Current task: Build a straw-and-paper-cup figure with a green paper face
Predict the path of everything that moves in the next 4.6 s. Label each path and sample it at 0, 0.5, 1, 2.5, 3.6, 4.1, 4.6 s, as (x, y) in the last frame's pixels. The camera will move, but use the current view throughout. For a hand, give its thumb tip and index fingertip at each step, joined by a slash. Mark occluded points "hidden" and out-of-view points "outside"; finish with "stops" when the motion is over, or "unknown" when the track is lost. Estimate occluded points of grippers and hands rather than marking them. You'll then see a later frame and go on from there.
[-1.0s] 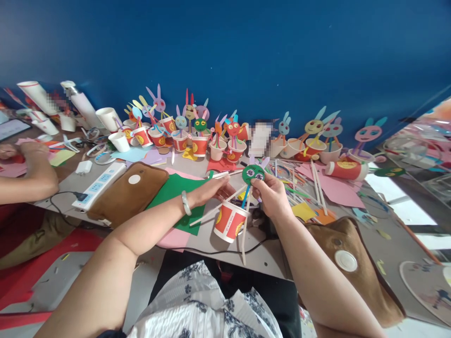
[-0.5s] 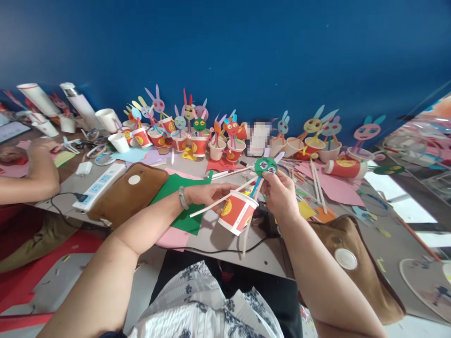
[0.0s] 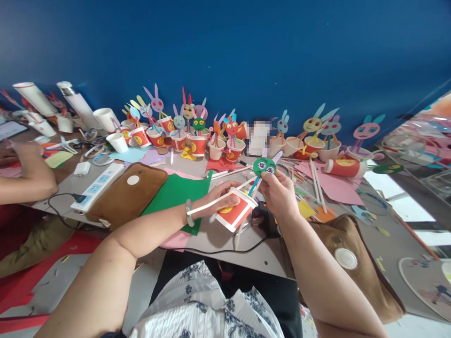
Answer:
red paper cup figure with straws and a green paper face: (237, 208) (232, 198) (228, 187) (230, 201) (234, 195) stops
left hand: (241, 198)/(246, 189) (229, 173)/(236, 185) (226, 168)/(226, 176) (235, 182)/(233, 186) (234, 189)/(228, 192) (236, 189)/(229, 190) (235, 189)/(222, 195)
right hand: (259, 171)/(266, 179) (257, 169)/(257, 177) (239, 187)/(236, 179) (231, 201)/(240, 192) (234, 204)/(236, 185) stops

